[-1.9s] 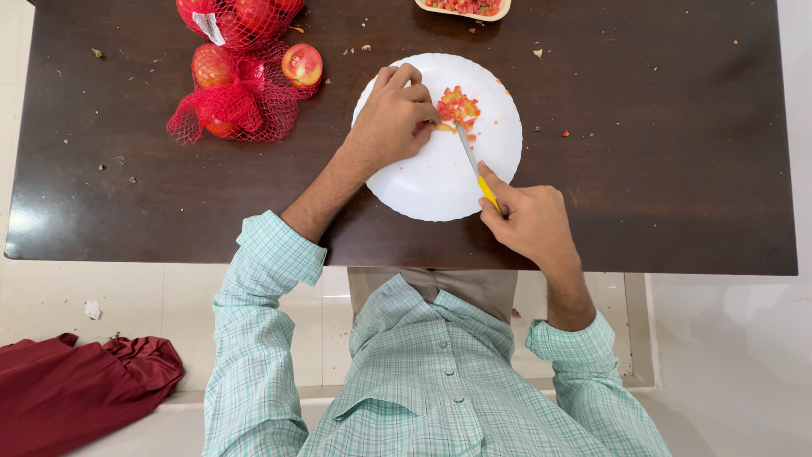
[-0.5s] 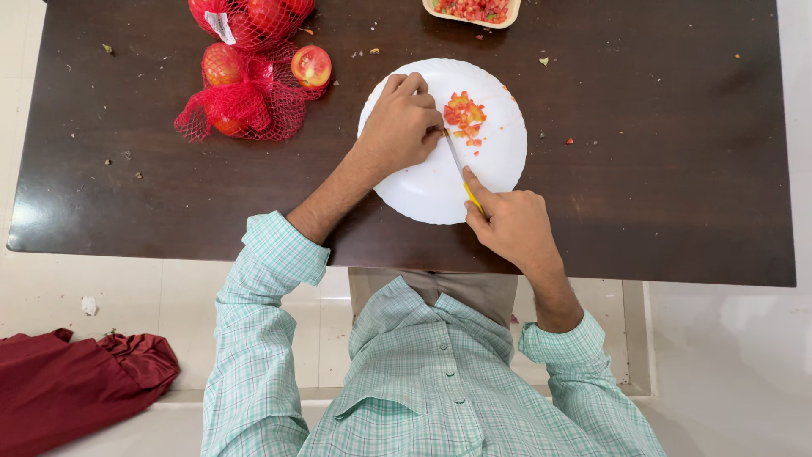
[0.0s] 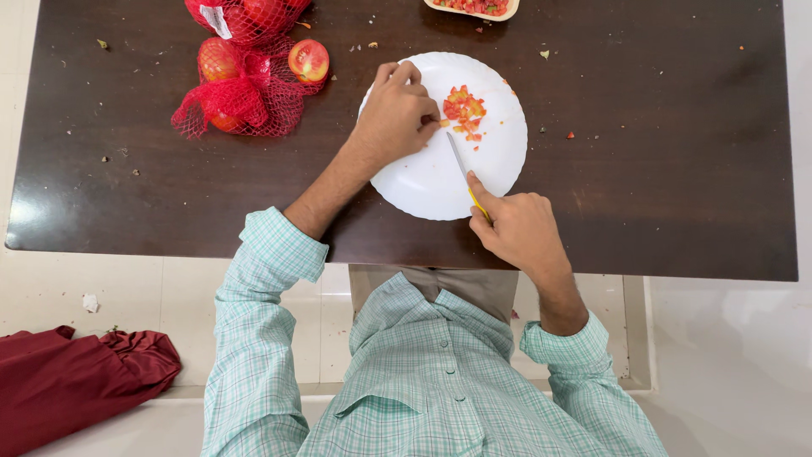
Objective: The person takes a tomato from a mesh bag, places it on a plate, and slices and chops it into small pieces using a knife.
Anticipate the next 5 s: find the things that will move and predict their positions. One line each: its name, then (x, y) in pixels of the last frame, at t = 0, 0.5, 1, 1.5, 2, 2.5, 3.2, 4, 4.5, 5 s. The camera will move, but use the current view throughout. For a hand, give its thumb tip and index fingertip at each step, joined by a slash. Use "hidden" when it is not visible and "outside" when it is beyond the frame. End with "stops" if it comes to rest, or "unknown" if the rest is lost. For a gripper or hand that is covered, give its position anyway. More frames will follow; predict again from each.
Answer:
yellow-handled knife: (466, 175) (455, 168) (460, 172) (453, 166) (453, 171) (449, 169) (447, 180) (444, 169) (450, 179) (463, 156)
left hand: (435, 125)/(432, 121) (428, 126)/(427, 123) (424, 126)/(424, 120) (426, 129)/(429, 122) (419, 136)/(420, 128) (422, 130)/(414, 126) (420, 125)/(415, 125) (420, 131)/(417, 130) (422, 117)/(422, 112) (418, 103)/(425, 94)
right hand: (475, 211)/(469, 177) (460, 196)/(457, 161) (467, 207)/(464, 172) (464, 204)/(459, 168) (459, 203)/(458, 166) (452, 199)/(452, 164) (457, 218)/(455, 181) (448, 201)/(447, 163) (461, 214)/(456, 178) (470, 189)/(467, 156)

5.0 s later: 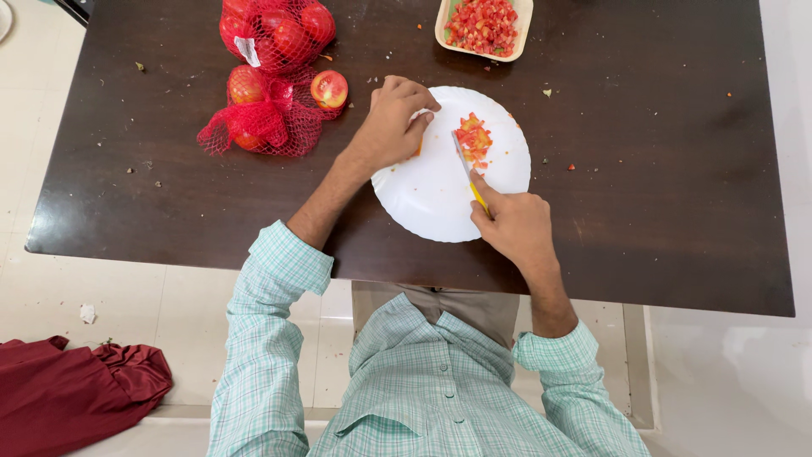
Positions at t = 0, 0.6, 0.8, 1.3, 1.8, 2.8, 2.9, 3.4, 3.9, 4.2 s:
yellow-handled knife: (468, 173) (442, 182) (444, 183) (454, 183) (456, 191) (442, 153) (441, 154) (453, 208) (473, 191) (470, 182)
tomato chunk: (417, 150) (407, 128) (408, 128) (409, 132) (414, 134) hidden hidden (370, 125) stops
thin tomato slice: hidden hidden hidden (425, 134) (434, 138) (434, 138) (436, 138) (440, 139) (447, 139) (450, 146)
left hand: (427, 121)/(434, 112) (413, 153)/(421, 115) (414, 151)/(419, 113) (412, 148)/(420, 114) (422, 159)/(436, 110) (428, 159)/(420, 132) (430, 154)/(420, 130) (425, 153)/(423, 130) (431, 146)/(435, 139) (441, 151)/(443, 143)
right hand: (475, 204)/(472, 172) (451, 214)/(447, 180) (453, 214)/(448, 179) (463, 214)/(460, 181) (464, 219)/(460, 186) (447, 187)/(445, 152) (449, 194)/(447, 159) (461, 246)/(458, 208) (476, 221)/(479, 188) (471, 211)/(473, 179)

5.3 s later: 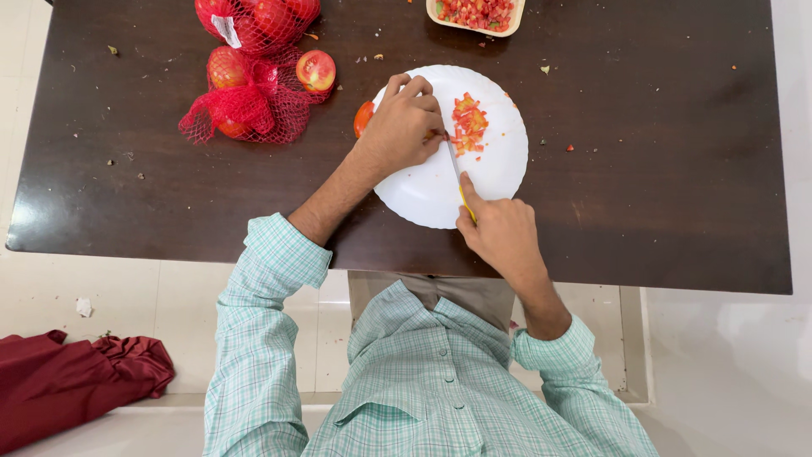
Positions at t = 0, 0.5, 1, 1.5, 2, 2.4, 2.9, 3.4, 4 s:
left hand: (438, 140)/(440, 133) (429, 142)/(428, 136) (430, 141)/(434, 130) (431, 139)/(445, 114) (430, 140)/(448, 112) (432, 138)/(446, 114) (428, 135)/(445, 107) stops

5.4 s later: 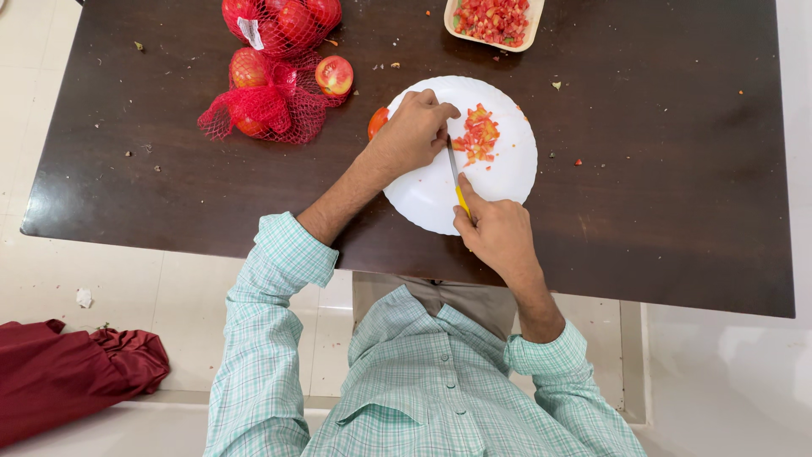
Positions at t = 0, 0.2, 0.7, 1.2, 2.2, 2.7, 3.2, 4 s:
yellow-handled knife: (457, 180) (456, 178) (458, 185) (471, 176) (472, 180) (475, 174) (462, 177) (465, 184)
left hand: (440, 136)/(457, 120) (440, 133)/(457, 115) (439, 122)/(465, 107) (441, 129)/(436, 119) (451, 135)/(449, 132) (441, 141)/(445, 133) (442, 142)/(441, 139) (447, 151)/(446, 146)
right hand: (457, 211)/(459, 177) (457, 211)/(460, 176) (465, 215)/(464, 182) (476, 206)/(476, 173) (478, 213)/(477, 181) (476, 207)/(479, 172) (464, 205)/(467, 172) (467, 213)/(470, 181)

